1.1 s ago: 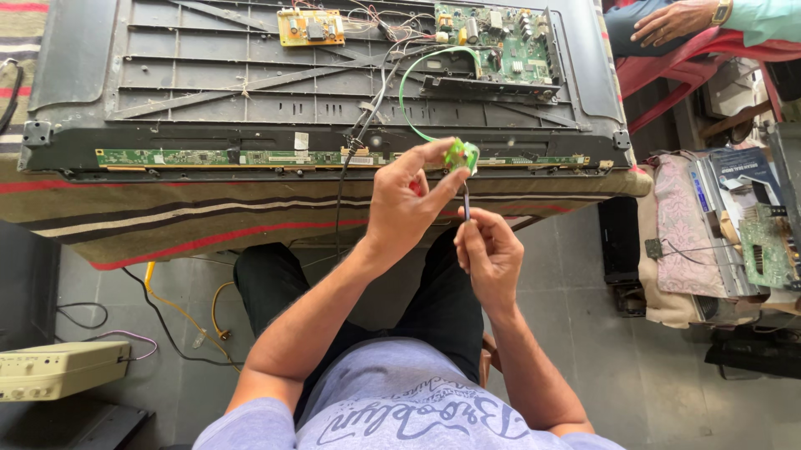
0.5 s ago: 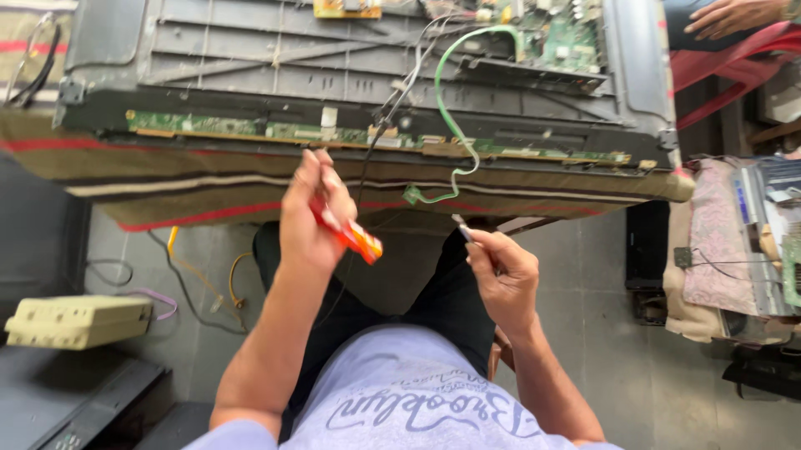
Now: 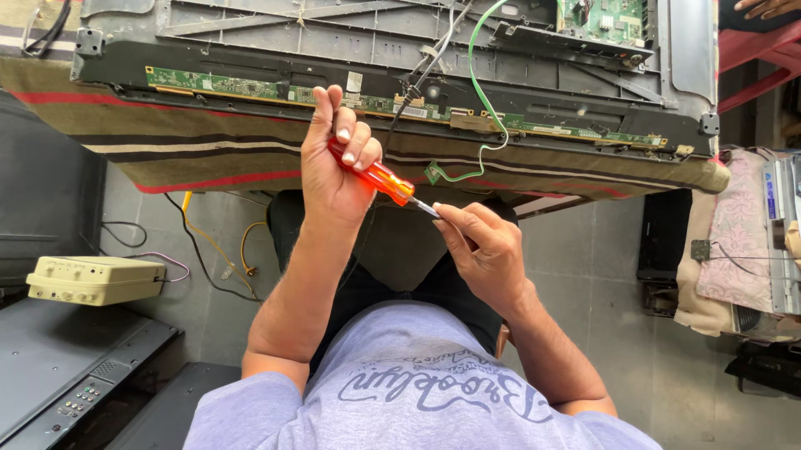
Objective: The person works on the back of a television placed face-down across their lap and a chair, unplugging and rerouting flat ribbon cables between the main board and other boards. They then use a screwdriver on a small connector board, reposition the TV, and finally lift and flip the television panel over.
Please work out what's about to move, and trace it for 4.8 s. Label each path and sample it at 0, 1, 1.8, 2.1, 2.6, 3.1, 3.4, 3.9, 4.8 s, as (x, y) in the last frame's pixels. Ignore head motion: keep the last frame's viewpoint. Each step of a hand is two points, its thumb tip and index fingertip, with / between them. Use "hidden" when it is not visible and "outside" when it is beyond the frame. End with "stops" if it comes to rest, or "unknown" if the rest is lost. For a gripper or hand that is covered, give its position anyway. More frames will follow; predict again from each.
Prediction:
red-orange screwdriver handle: (374, 174) (372, 222) (253, 203) (260, 203) outside outside outside outside outside
metal screwdriver shaft: (429, 210) (413, 254) (355, 245) (355, 239) (128, 78) outside outside stops
left hand: (310, 95)/(336, 92) (319, 183)/(355, 209) (214, 169)/(280, 194) (270, 169)/(297, 196) (155, 51)/(117, 7) outside outside (162, 20)/outside (258, 123)/(263, 42)
right hand: (438, 222)/(439, 203) (417, 265)/(411, 256) (393, 262)/(387, 266) (383, 250)/(378, 255) (374, 228)/(368, 214) (503, 236)/(503, 228) (547, 234)/(561, 220) (560, 179)/(608, 132) (652, 118)/(704, 84)

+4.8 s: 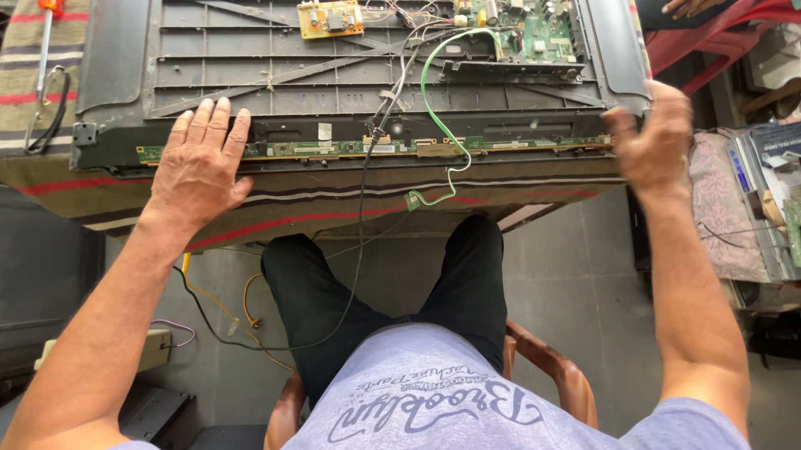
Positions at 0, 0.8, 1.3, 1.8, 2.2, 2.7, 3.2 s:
flat-screen television with exposed circuit boards: (363, 35) (363, 35) (363, 35) (363, 35) (369, 33) (366, 29) (379, 10)
left hand: (249, 179)/(245, 109) (250, 175)/(256, 114) (241, 182)/(258, 119) (242, 161)/(260, 107) (241, 157)/(260, 108) (254, 158)/(268, 108) (289, 285)/(294, 261)
right hand: (605, 120)/(644, 85) (653, 106)/(660, 119) (664, 135)/(666, 142) (530, 180)/(570, 117) (536, 165)/(546, 116) (538, 167)/(549, 121) (610, 94)/(607, 37)

